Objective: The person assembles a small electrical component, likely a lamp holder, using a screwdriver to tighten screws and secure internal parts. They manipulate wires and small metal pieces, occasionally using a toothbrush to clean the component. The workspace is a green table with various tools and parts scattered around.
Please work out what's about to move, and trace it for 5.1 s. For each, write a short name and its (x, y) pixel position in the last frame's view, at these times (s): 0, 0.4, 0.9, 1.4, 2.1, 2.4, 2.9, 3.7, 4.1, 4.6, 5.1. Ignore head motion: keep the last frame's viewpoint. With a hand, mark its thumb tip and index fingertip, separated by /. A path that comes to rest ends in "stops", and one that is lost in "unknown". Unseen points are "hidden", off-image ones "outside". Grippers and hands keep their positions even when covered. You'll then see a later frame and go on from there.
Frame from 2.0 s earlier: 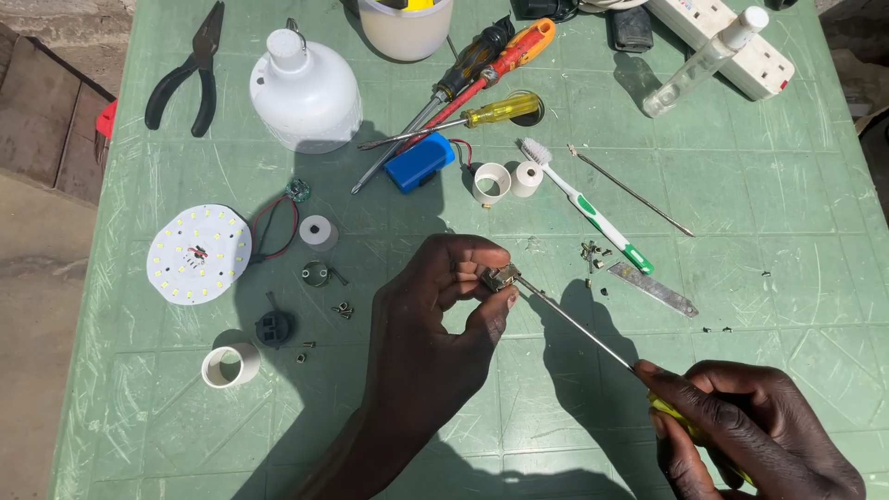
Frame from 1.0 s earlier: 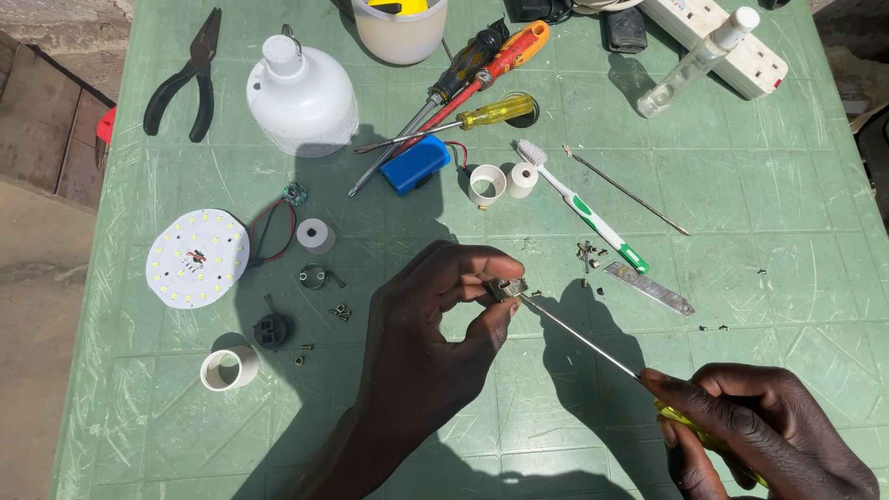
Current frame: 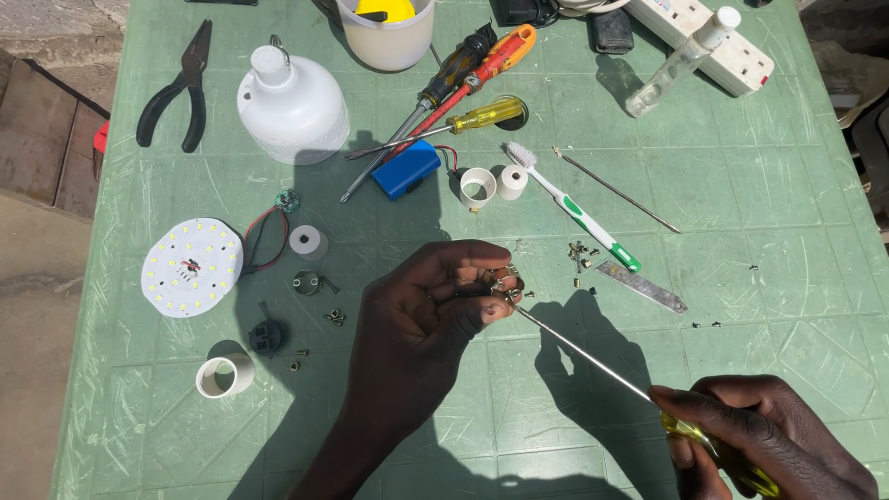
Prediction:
long yellow-handled screwdriver: (650, 401) (642, 398) (640, 397) (606, 285) (551, 234) (570, 233) (663, 207) (633, 207) (633, 209) (627, 206) (623, 208)
metal lamp holder sleeve: (506, 283) (510, 287) (507, 291) (504, 291) (506, 284) (528, 276) (613, 243) (597, 253) (595, 252) stops
black plastic lamp holder insert: (486, 287) (487, 287) (488, 287) (484, 287) (479, 285) (477, 285) (473, 274) (484, 264) stops
left hand: (498, 306)/(503, 260) (507, 310)/(506, 261) (507, 315)/(508, 275) (505, 301)/(508, 268) (479, 283)/(502, 261) (503, 301)/(509, 266) (491, 312)/(496, 304) (456, 317)/(494, 290) (472, 328)/(507, 306) (489, 323)/(508, 307) (498, 316)/(507, 303)
right hand: (687, 442)/(651, 391) (673, 433)/(643, 386) (672, 437)/(643, 384) (580, 355)/(585, 313) (527, 293)/(533, 268) (551, 283)/(550, 263) (637, 259)/(641, 229) (621, 266)/(619, 240) (617, 265)/(615, 239) (613, 262)/(613, 243) (610, 263)/(609, 243)

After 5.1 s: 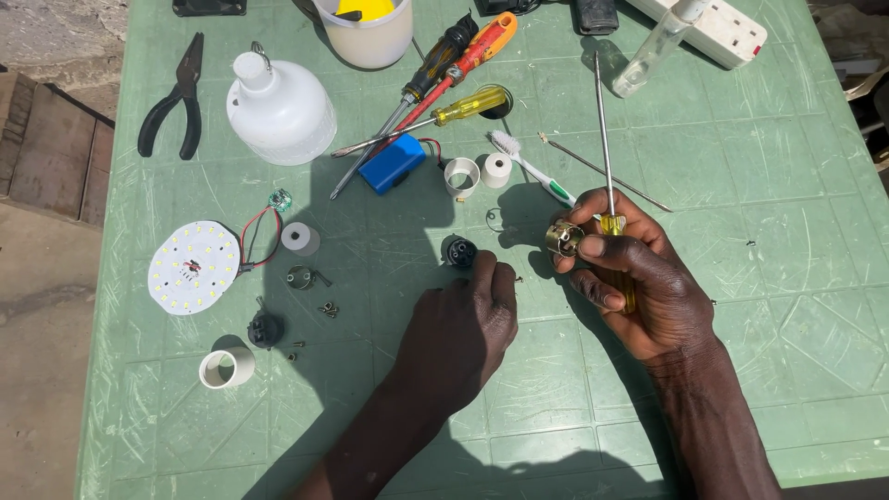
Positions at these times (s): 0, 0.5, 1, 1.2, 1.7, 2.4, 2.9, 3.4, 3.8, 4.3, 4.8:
long yellow-handled screwdriver: (610, 192) (611, 192) (588, 198) (580, 204) (532, 223) (576, 245) (575, 234) stops
metal lamp holder sleeve: (564, 237) (565, 239) (545, 254) (533, 268) (509, 250) (507, 252) (519, 257) (546, 247) (577, 250) (572, 260) (560, 262)
small metal screw: (520, 279) (511, 273) (500, 265) (500, 263) (476, 250) (513, 268) (573, 237) hidden hidden hidden hidden
left hand: (486, 305)/(493, 291) (474, 348)/(508, 302) (493, 264)/(497, 255) (489, 263)/(494, 252) (471, 250)/(464, 240) (497, 268)/(493, 243) (523, 281)/(522, 261) (533, 259)/(536, 251) (557, 263)/(557, 243) (541, 262)/(551, 246) (530, 259)/(536, 254)
right hand: (584, 246)/(583, 226) (585, 245)/(584, 228) (566, 256)/(562, 239) (551, 265)/(551, 252) (512, 248)/(510, 232) (515, 299)/(516, 264) (583, 243)/(577, 236) (610, 247)/(599, 236) (581, 267)/(621, 256) (585, 282)/(639, 285) (574, 288)/(625, 313)

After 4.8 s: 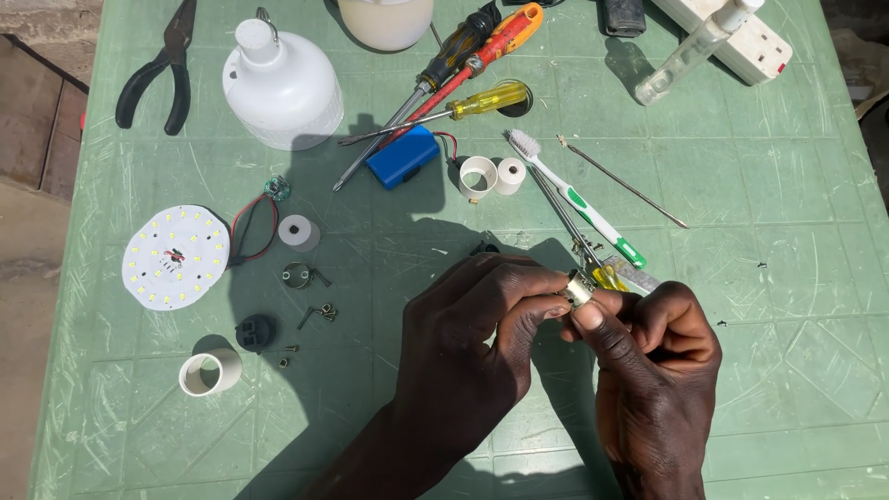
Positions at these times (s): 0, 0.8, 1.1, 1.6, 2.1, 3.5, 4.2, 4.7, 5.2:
metal lamp holder sleeve: (579, 289) (598, 326) (585, 329) (579, 329) (579, 323) (570, 307) (566, 308) stops
left hand: (550, 287)/(559, 283) (570, 340)/(573, 324) (564, 336)/(574, 319) (564, 348)/(569, 321) (556, 329)/(571, 334) (548, 322)/(558, 310) (546, 331)/(550, 311) (537, 336)/(551, 308) (537, 331)/(541, 318)
right hand: (589, 316)/(641, 346) (621, 353)/(660, 353) (608, 346)/(644, 340) (605, 347)/(635, 333) (603, 341)/(627, 332) (574, 336)/(608, 334) (574, 337)/(608, 330) (572, 339)/(601, 335) (571, 339)/(602, 341)

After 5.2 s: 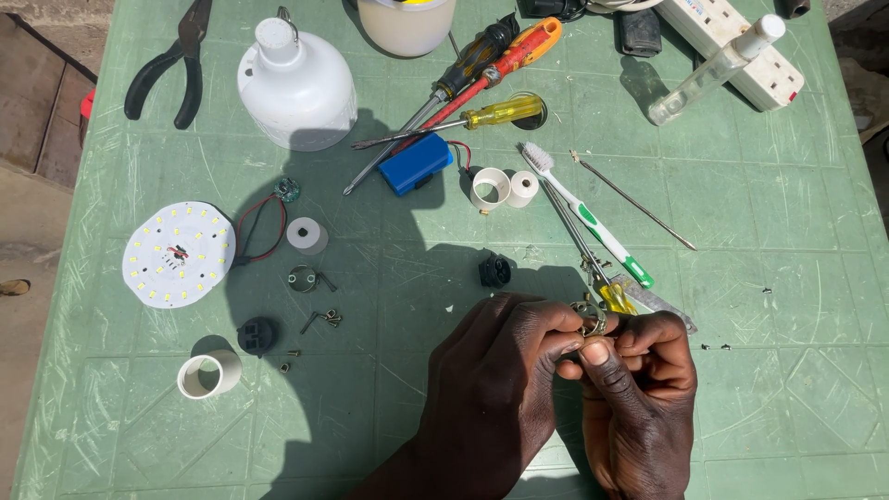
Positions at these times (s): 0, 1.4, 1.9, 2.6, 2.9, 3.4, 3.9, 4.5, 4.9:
metal lamp holder sleeve: (589, 319) (593, 313) (572, 306) (566, 307) (562, 302) (545, 319) (560, 318) (536, 292) (534, 295)
left hand: (565, 337)/(573, 323) (573, 339)/(566, 317) (552, 327)/(542, 319) (545, 330)/(534, 317) (542, 330)/(531, 304) (540, 339)/(560, 291) (542, 336)/(567, 304) (534, 321)/(551, 272) (531, 324)/(548, 273)
right hand: (593, 347)/(625, 350) (590, 340)/(630, 357) (594, 332)/(616, 351) (577, 349)/(622, 373) (593, 342)/(610, 357) (595, 328)/(576, 310) (656, 318)/(663, 295) (603, 296)/(588, 277) (631, 284)/(617, 270)

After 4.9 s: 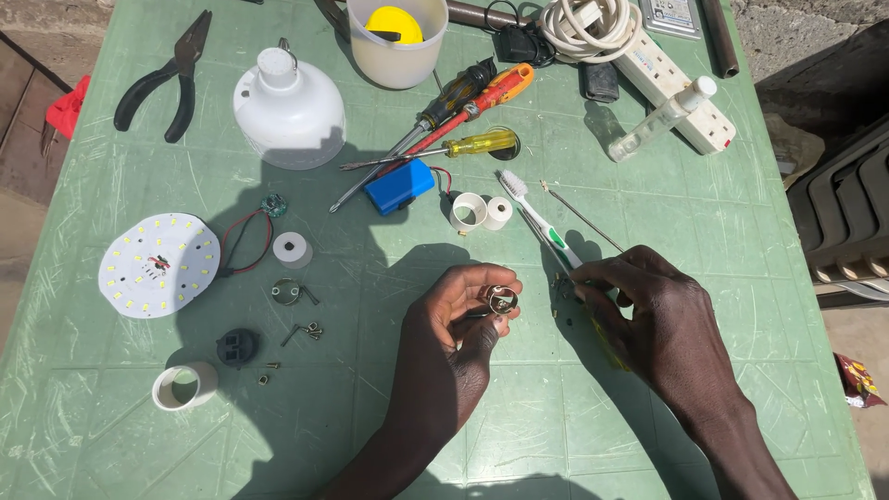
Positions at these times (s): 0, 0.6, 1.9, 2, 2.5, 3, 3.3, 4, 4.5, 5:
metal lamp holder sleeve: (501, 300) (511, 302) (524, 316) (525, 317) (533, 322) (534, 320) (536, 315) (542, 328) (535, 322) (533, 321)
left hand: (499, 326)/(513, 281) (508, 322)/(522, 283) (517, 332)/(531, 297) (519, 331)/(531, 293) (523, 327)/(540, 302) (527, 327)/(535, 298) (523, 321)/(535, 288) (535, 345)/(559, 306) (535, 337)/(546, 309) (534, 334)/(544, 305)
right hand: (585, 294)/(573, 281) (562, 283)/(564, 280) (541, 326)/(558, 311) (542, 327)/(562, 315) (545, 338)/(569, 333) (548, 341)/(573, 334) (551, 346)/(569, 326) (575, 362)/(576, 339) (537, 359)/(532, 352) (573, 368)/(587, 344)

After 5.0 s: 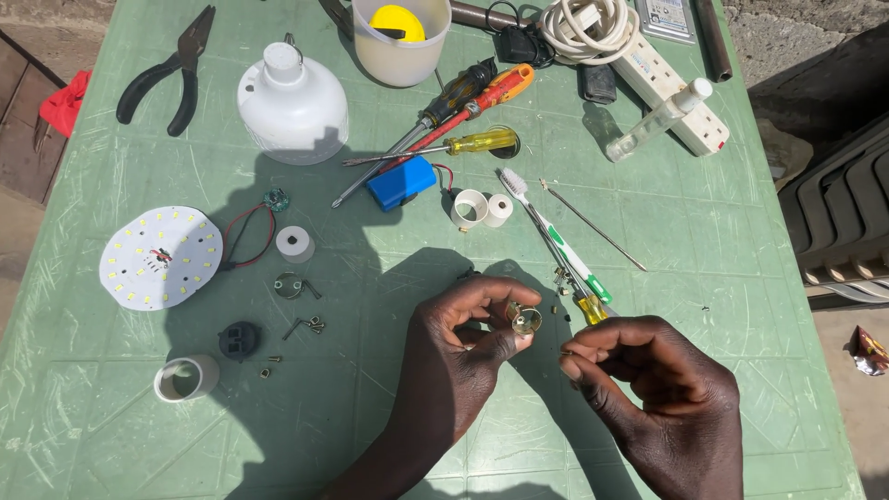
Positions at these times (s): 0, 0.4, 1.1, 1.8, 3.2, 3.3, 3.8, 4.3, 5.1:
metal lamp holder sleeve: (526, 321) (525, 325) (515, 328) (521, 334) (548, 322) (545, 325) (539, 322) (532, 324) (510, 305)
left hand: (528, 334)/(538, 304) (507, 342)/(537, 308) (493, 352)/(535, 325) (493, 359)/(540, 328) (547, 339)/(547, 316) (548, 340)/(543, 320) (532, 325)/(533, 318) (520, 321)/(525, 304) (502, 308)/(499, 286)
right hand: (567, 368)/(580, 343) (537, 350)/(545, 323) (528, 360)/(521, 325) (535, 374)/(530, 334) (550, 360)/(566, 314) (549, 360)/(556, 317) (549, 366)/(559, 318) (620, 327)/(664, 308) (575, 304)/(561, 295)

